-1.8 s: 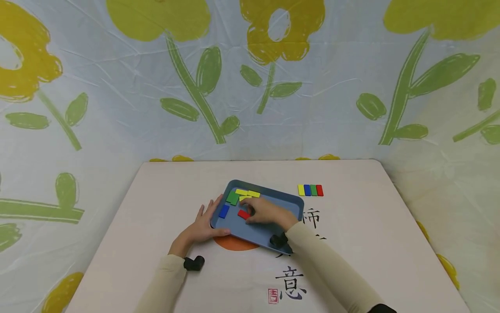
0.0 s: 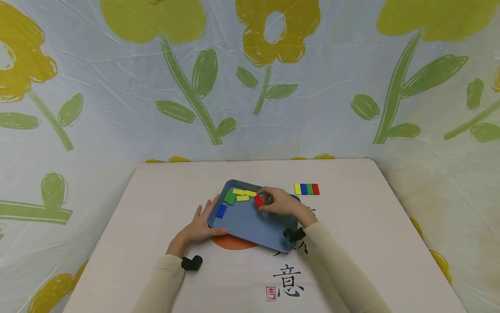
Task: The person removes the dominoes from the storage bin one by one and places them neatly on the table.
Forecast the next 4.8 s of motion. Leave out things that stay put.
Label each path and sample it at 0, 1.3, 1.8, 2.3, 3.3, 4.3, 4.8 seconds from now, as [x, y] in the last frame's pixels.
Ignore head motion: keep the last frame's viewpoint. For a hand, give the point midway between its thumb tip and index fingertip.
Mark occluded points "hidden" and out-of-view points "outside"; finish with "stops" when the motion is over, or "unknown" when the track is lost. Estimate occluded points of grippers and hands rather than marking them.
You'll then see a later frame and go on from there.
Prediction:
red domino: [259, 201] [296, 183] [306, 185] [311, 185] [323, 187] stops
right hand: [258, 203] [295, 185] [306, 186] [312, 186] [323, 189] stops

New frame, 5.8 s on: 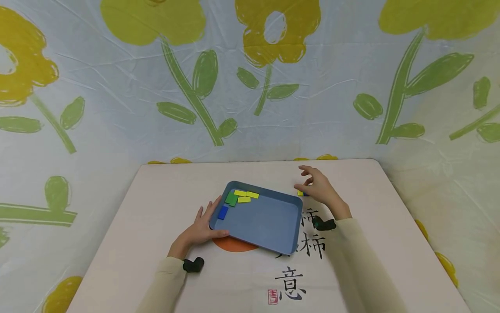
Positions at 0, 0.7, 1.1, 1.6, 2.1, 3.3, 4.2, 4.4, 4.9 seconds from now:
yellow domino: [244, 200] [244, 200] [244, 200] [243, 202] [243, 204] [244, 204] [251, 199] [258, 194] [274, 189]
right hand: [298, 177] [260, 189] [249, 197] [246, 203] [244, 205] [242, 206] [251, 202] [258, 197] [274, 192]

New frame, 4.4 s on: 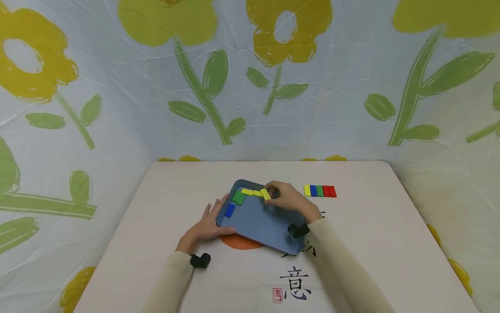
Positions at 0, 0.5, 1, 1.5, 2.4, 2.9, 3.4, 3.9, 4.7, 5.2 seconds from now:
yellow domino: [266, 194] [282, 189] [301, 185] [316, 186] [338, 189] stops
right hand: [265, 197] [281, 192] [301, 187] [317, 188] [338, 192] [340, 193] [340, 193] [340, 193] [338, 184] [312, 181]

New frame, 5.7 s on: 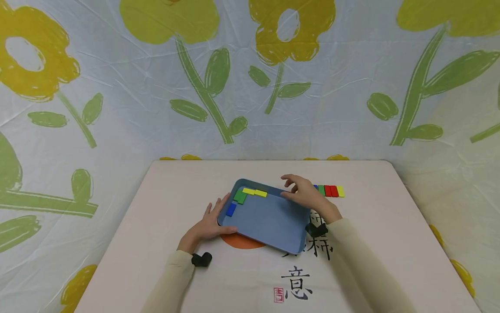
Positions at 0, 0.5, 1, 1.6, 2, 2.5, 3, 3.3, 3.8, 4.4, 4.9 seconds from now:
yellow domino: [261, 193] [261, 193] [260, 195] [260, 201] [260, 201] [260, 201] [260, 201] [262, 200] [275, 189] [295, 183] [311, 182]
right hand: [282, 187] [266, 196] [263, 199] [261, 202] [261, 202] [259, 203] [260, 204] [262, 202] [274, 193] [295, 186] [312, 184]

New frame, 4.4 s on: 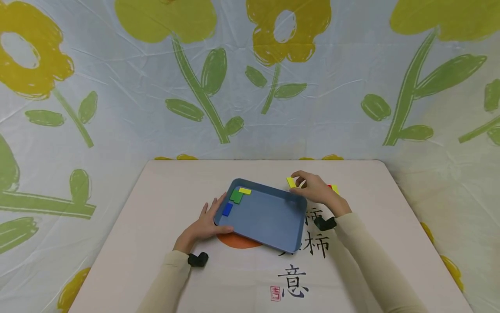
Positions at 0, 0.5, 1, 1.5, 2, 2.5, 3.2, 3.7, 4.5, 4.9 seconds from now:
yellow domino: [291, 183] [307, 181] [323, 186] [336, 187] [342, 188] stops
right hand: [291, 185] [308, 184] [324, 188] [337, 191] [342, 191] [343, 191] [343, 192] [343, 192] [338, 189] [325, 179]

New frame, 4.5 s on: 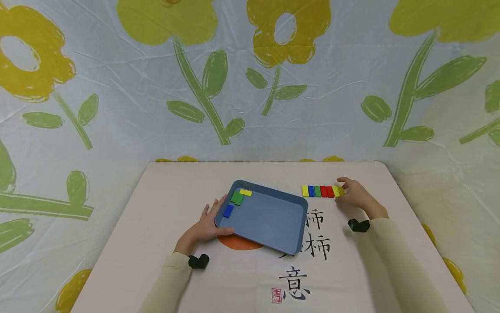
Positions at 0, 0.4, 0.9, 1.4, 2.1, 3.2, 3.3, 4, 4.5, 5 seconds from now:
yellow domino: [245, 192] [245, 192] [245, 192] [245, 192] [249, 199] [253, 206] [253, 206] [258, 204] [268, 196] [288, 187]
right hand: [339, 190] [325, 180] [285, 180] [256, 191] [252, 202] [252, 207] [252, 207] [257, 206] [268, 198] [287, 189]

